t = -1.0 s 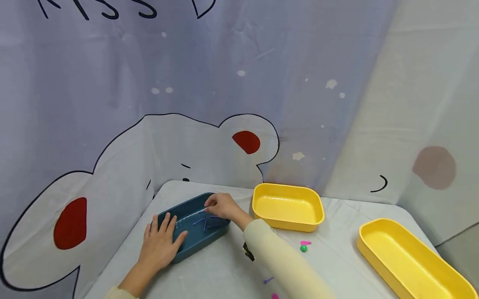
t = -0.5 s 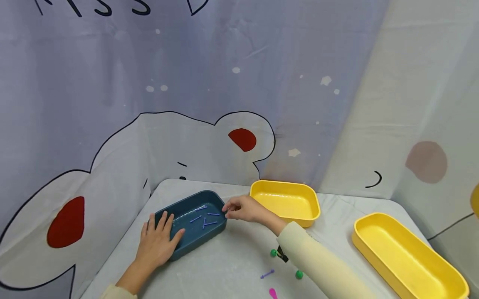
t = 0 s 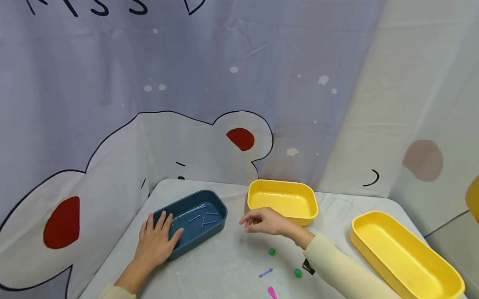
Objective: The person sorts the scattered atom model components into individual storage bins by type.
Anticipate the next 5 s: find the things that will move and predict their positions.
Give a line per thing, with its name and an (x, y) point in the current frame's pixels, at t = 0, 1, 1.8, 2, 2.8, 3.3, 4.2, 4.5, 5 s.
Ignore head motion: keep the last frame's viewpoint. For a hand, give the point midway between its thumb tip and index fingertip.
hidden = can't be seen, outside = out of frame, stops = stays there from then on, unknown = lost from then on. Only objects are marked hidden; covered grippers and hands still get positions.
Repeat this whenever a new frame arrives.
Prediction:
purple bond stick: (266, 272) (266, 272) (266, 272) (266, 272) (265, 273) (263, 261) (244, 237) (238, 228) (221, 219)
right hand: (241, 227) (264, 253) (269, 265) (268, 267) (268, 269) (266, 260) (247, 235) (239, 227) (225, 218)

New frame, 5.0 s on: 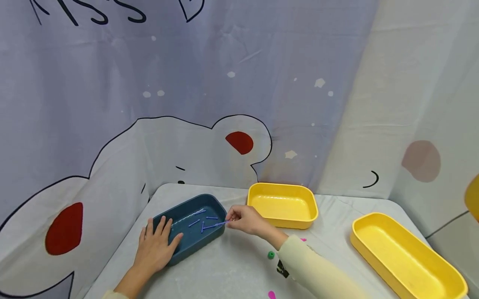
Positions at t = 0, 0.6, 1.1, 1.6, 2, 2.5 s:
purple bond stick: (221, 223) (205, 217) (195, 217) (192, 216) (191, 234) (191, 234)
right hand: (224, 222) (207, 216) (197, 216) (195, 216) (201, 212) (212, 208)

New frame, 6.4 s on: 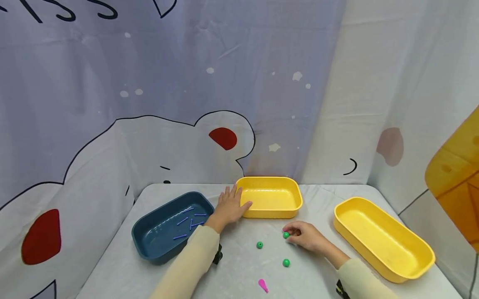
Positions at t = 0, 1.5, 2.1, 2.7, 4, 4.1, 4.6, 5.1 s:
green atom ball: (286, 235) (284, 233) (282, 215) (279, 190) (270, 193) (270, 193) hidden hidden
right hand: (282, 234) (280, 233) (278, 216) (273, 191) (274, 181) (275, 182) (270, 195) (265, 211)

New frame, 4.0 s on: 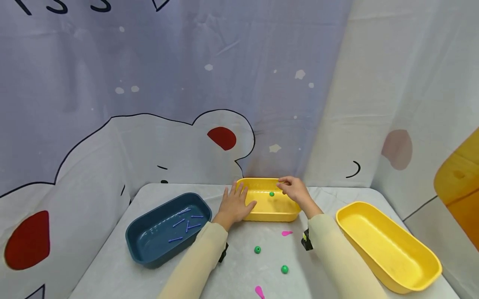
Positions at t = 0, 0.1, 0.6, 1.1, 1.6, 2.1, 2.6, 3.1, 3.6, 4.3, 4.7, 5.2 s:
green atom ball: (257, 249) (257, 249) (257, 249) (257, 249) (257, 249) (257, 249) (257, 249) (257, 249) (259, 244) (265, 224) (268, 215) (274, 201)
right hand: (274, 183) (275, 184) (270, 197) (264, 214) (260, 229) (254, 241) (252, 248) (254, 250) (255, 244) (261, 225) (264, 215) (270, 201)

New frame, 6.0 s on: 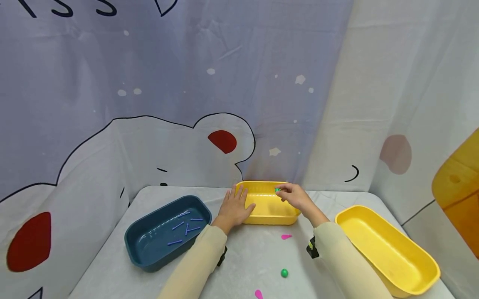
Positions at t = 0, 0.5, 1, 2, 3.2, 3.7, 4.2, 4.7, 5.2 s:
green atom ball: (278, 190) (281, 188) (280, 186) (262, 198) (262, 198) hidden hidden hidden hidden
green atom ball: (284, 273) (284, 273) (284, 273) (284, 273) (284, 273) (285, 271) (284, 255) (285, 225) (285, 206)
right hand: (273, 190) (275, 187) (277, 184) (277, 220) (279, 271) (281, 272) (280, 255) (281, 225) (281, 206)

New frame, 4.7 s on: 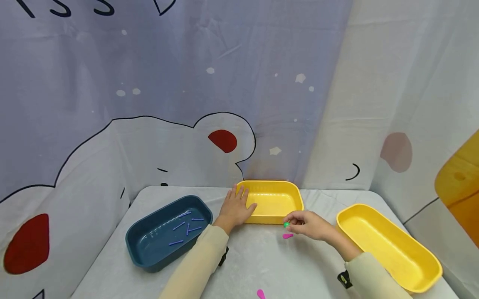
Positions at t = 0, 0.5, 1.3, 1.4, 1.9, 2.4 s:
green atom ball: (287, 224) (286, 205) (284, 192) (284, 191) (283, 187) (277, 190)
right hand: (282, 225) (282, 205) (279, 191) (279, 190) (279, 186) (278, 182)

